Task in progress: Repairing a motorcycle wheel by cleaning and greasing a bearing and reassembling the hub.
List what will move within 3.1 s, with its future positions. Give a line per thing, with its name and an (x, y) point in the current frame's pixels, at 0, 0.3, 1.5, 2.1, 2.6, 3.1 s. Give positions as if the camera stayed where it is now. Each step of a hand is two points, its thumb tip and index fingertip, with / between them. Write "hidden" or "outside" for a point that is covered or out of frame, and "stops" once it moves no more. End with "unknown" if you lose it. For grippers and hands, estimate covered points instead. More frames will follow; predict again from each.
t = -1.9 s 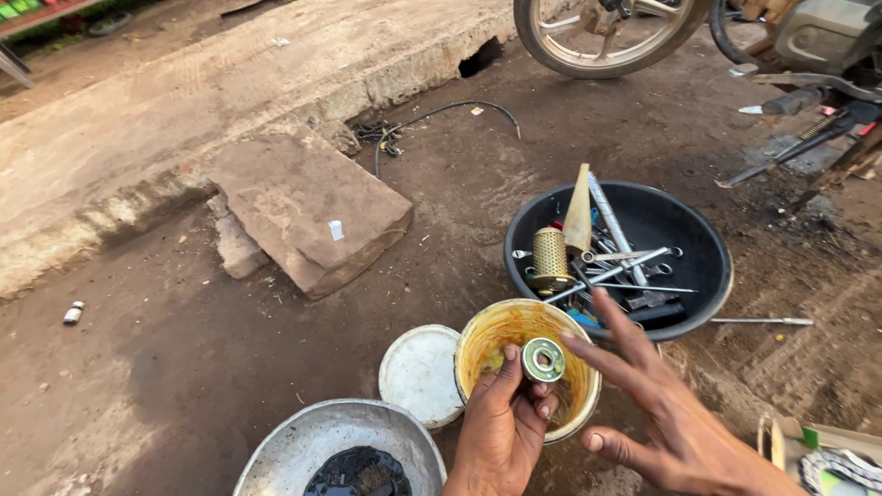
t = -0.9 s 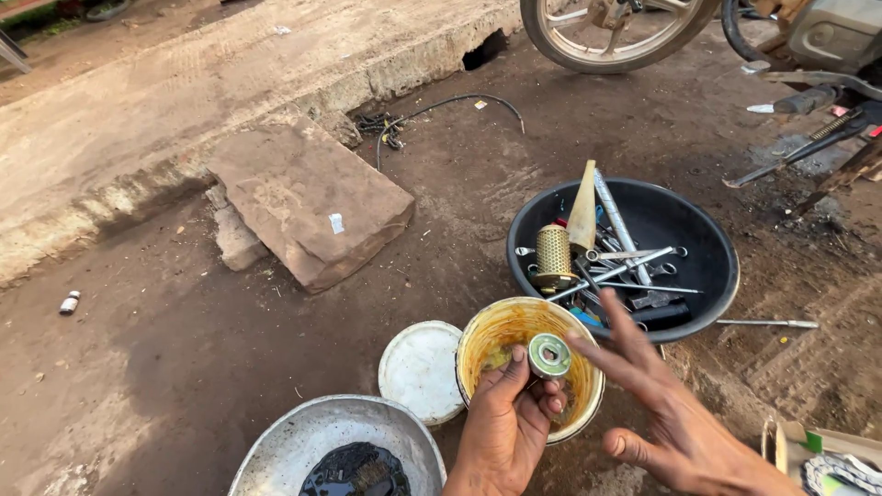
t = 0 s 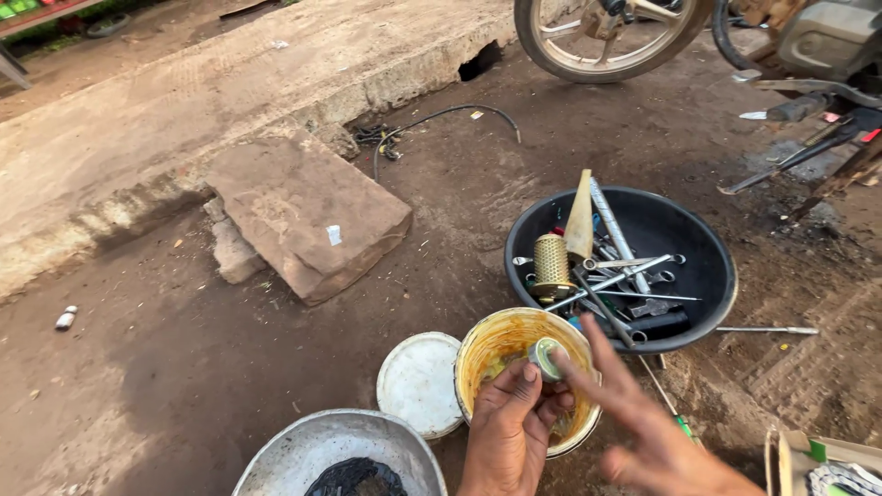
small round metal wheel spacer: (547, 360) (561, 366) (565, 381) (549, 371) (538, 356) (575, 376)
left hand: (532, 369)/(547, 359) (538, 375)/(553, 366) (556, 385)/(567, 383) (536, 381)/(556, 368) (522, 369)/(543, 375) (549, 377)/(567, 370)
right hand: (627, 447)/(564, 358) (661, 421)/(575, 343) (585, 417)/(581, 328) (588, 450)/(576, 347) (600, 462)/(593, 388) outside

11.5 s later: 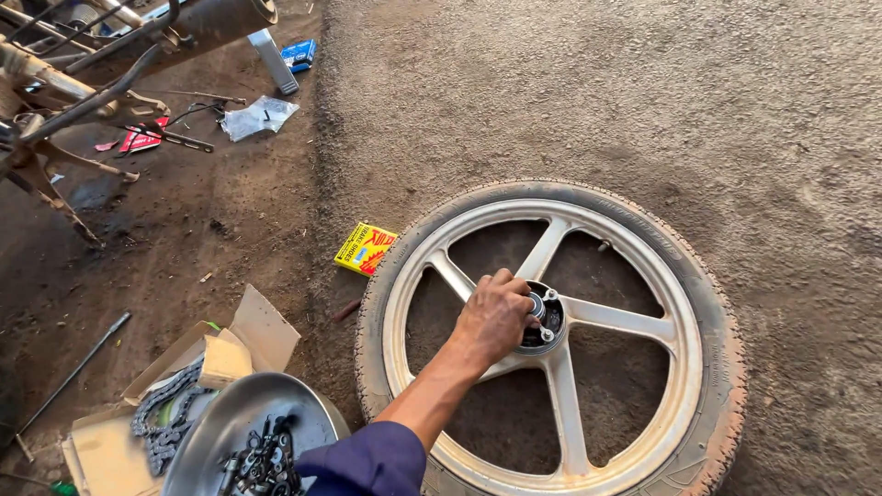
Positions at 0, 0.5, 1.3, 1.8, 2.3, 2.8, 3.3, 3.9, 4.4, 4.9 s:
small round metal wheel spacer: hidden hidden (410, 423) (422, 430) (421, 430) (422, 463) hidden hidden (364, 436) (369, 434)
round metal sprocket carrier hub: hidden hidden (507, 309) (578, 286) (564, 366) (498, 441) (466, 461) (465, 456) (482, 369) (498, 314)
left hand: (536, 323)/(528, 314) (533, 322)/(525, 315) (387, 427)/(407, 418) (401, 431)/(422, 427) (413, 440)/(424, 427) outside/(423, 472) outside/(444, 479) outside/(445, 466) (314, 467)/(363, 429) (316, 457)/(374, 431)

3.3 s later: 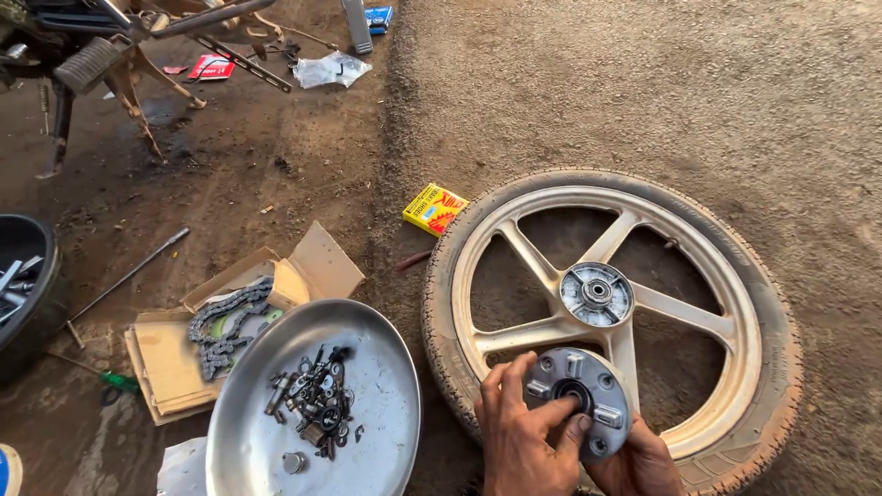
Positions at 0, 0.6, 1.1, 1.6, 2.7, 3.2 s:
small round metal wheel spacer: hidden hidden (469, 375) (466, 377) (490, 376) (497, 377)
round metal sprocket carrier hub: (577, 402) (572, 399) (584, 330) (590, 288) stops
left hand: (585, 428)/(576, 408) (591, 437)/(568, 400) (429, 394)/(460, 373) (423, 389)/(464, 378) (442, 387)/(479, 374) (446, 388)/(489, 376)
right hand: (615, 408)/(587, 379) (607, 407)/(587, 376) (593, 343)/(600, 344) (591, 305)/(595, 284) (582, 300)/(597, 263) (589, 301)/(597, 258)

